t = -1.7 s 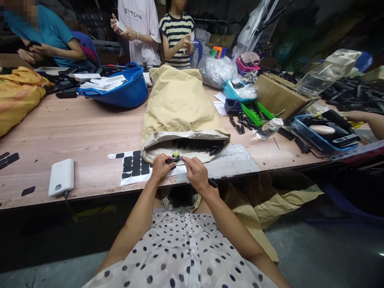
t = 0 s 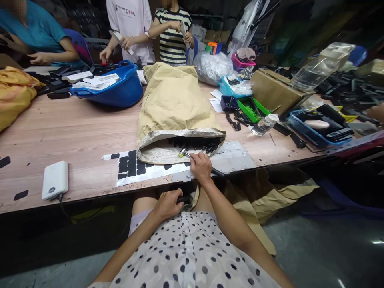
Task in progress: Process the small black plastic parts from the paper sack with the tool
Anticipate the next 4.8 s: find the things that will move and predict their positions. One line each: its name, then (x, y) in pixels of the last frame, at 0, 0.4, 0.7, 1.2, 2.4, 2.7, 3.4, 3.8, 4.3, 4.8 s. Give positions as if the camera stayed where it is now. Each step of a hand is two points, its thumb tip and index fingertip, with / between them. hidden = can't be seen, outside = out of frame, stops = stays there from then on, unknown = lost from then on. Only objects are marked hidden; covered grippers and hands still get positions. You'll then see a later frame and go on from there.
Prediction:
small yellow-faced hammer: (190, 157) (190, 156) (189, 158) (190, 157) (181, 162) (185, 161) (182, 160) (181, 161) (180, 161) (186, 160)
left hand: (180, 202)/(182, 199) (183, 193)/(180, 195) (170, 141)/(169, 144) (166, 159)/(164, 159) (170, 162)/(170, 160) stops
right hand: (192, 158)/(189, 155) (191, 158)/(188, 155) (191, 158)/(188, 155) (191, 158)/(189, 156) (182, 162)/(177, 158) (185, 160)/(179, 157) (182, 160)/(176, 156) (182, 163)/(176, 159) (181, 161)/(175, 157) (187, 160)/(181, 156)

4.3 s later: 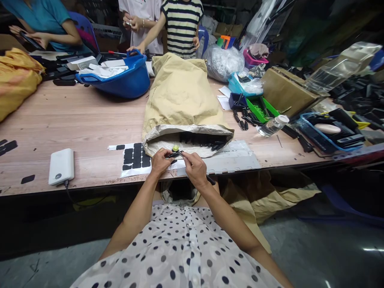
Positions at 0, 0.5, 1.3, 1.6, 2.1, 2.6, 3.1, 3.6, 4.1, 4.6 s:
small yellow-faced hammer: (184, 157) (190, 156) (199, 155) (198, 155) (197, 155) (198, 155) (192, 155) (185, 157) (193, 152) (196, 154)
small black plastic part: (172, 154) (175, 154) (187, 182) (184, 193) hidden hidden hidden hidden hidden hidden
left hand: (172, 158)/(173, 155) (172, 158)/(173, 155) (182, 184)/(184, 182) (183, 198)/(186, 195) (179, 138)/(177, 139) (170, 156)/(171, 154) stops
right hand: (185, 156)/(179, 152) (191, 156)/(185, 152) (199, 157)/(197, 153) (199, 157)/(197, 153) (198, 157)/(196, 153) (199, 157)/(197, 153) (194, 155)/(189, 151) (186, 157)/(180, 153) (194, 154)/(189, 149) (198, 155)/(195, 152)

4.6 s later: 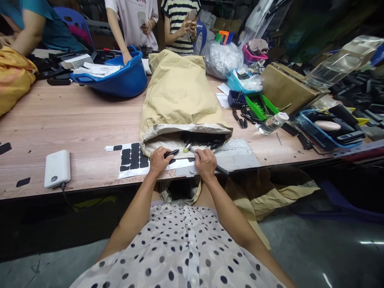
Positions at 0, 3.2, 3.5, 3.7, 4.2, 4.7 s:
small black plastic part: hidden hidden hidden (176, 137) (174, 145) (174, 154)

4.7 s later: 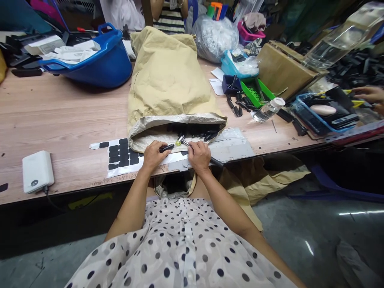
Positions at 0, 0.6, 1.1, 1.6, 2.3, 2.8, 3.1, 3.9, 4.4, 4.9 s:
small black plastic part: (167, 148) (167, 147) (169, 146) (168, 147) (168, 146) (182, 185) hidden hidden hidden hidden
left hand: (168, 150)/(168, 147) (168, 150)/(169, 146) (170, 149)/(170, 146) (169, 149)/(170, 147) (168, 150)/(168, 147) (180, 188)/(182, 186) (177, 187)/(178, 187) (170, 133)/(166, 133) (166, 147)/(165, 145) (166, 148)/(165, 145)
right hand: (189, 146)/(187, 143) (184, 147)/(179, 142) (181, 148)/(176, 144) (183, 149)/(177, 144) (191, 145)/(188, 142) stops

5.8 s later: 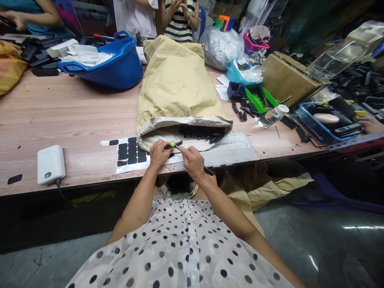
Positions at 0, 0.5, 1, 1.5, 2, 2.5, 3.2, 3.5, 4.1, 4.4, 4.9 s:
small yellow-faced hammer: (182, 151) (188, 148) (194, 150) (193, 151) (193, 151) (193, 151) (193, 150) (193, 152) (191, 153) (193, 151) (188, 151)
left hand: (172, 148)/(172, 147) (172, 148)/(172, 146) (168, 144)/(170, 146) (168, 145)/(169, 148) (175, 187)/(177, 186) (188, 136)/(187, 138) (178, 138)/(179, 139) (191, 137)/(189, 135) (172, 148)/(173, 145) (174, 150)/(175, 147) (174, 150)/(176, 147)
right hand: (183, 151)/(177, 146) (189, 148)/(184, 143) (195, 151)/(193, 149) (193, 152)/(192, 148) (193, 152)/(192, 148) (192, 152)/(191, 149) (193, 152)/(192, 149) (192, 153)/(190, 150) (194, 154)/(191, 151) (194, 151)/(189, 146) (187, 151)/(181, 146)

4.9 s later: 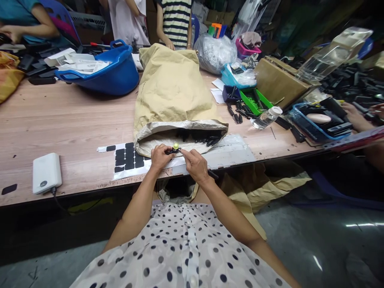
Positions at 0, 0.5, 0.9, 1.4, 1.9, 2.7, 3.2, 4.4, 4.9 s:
small yellow-faced hammer: (185, 154) (191, 150) (194, 149) (193, 148) (193, 148) (192, 149) (193, 148) (186, 154) (193, 149)
small black plastic part: (172, 150) (173, 150) (173, 151) (184, 168) hidden hidden hidden hidden hidden
left hand: (172, 154)/(173, 151) (173, 154)/(174, 151) (172, 154)/(173, 151) (181, 169)/(183, 169) (179, 192)/(182, 189) (170, 141)/(170, 139) (170, 152)/(170, 149) (171, 154)/(172, 151) (168, 149)/(171, 153)
right hand: (185, 155)/(179, 149) (192, 151)/(186, 145) (195, 150)/(192, 146) (194, 149)/(191, 146) (193, 150)/(191, 146) (192, 150)/(190, 147) (193, 150)/(191, 147) (186, 154)/(180, 149) (194, 149)/(190, 146)

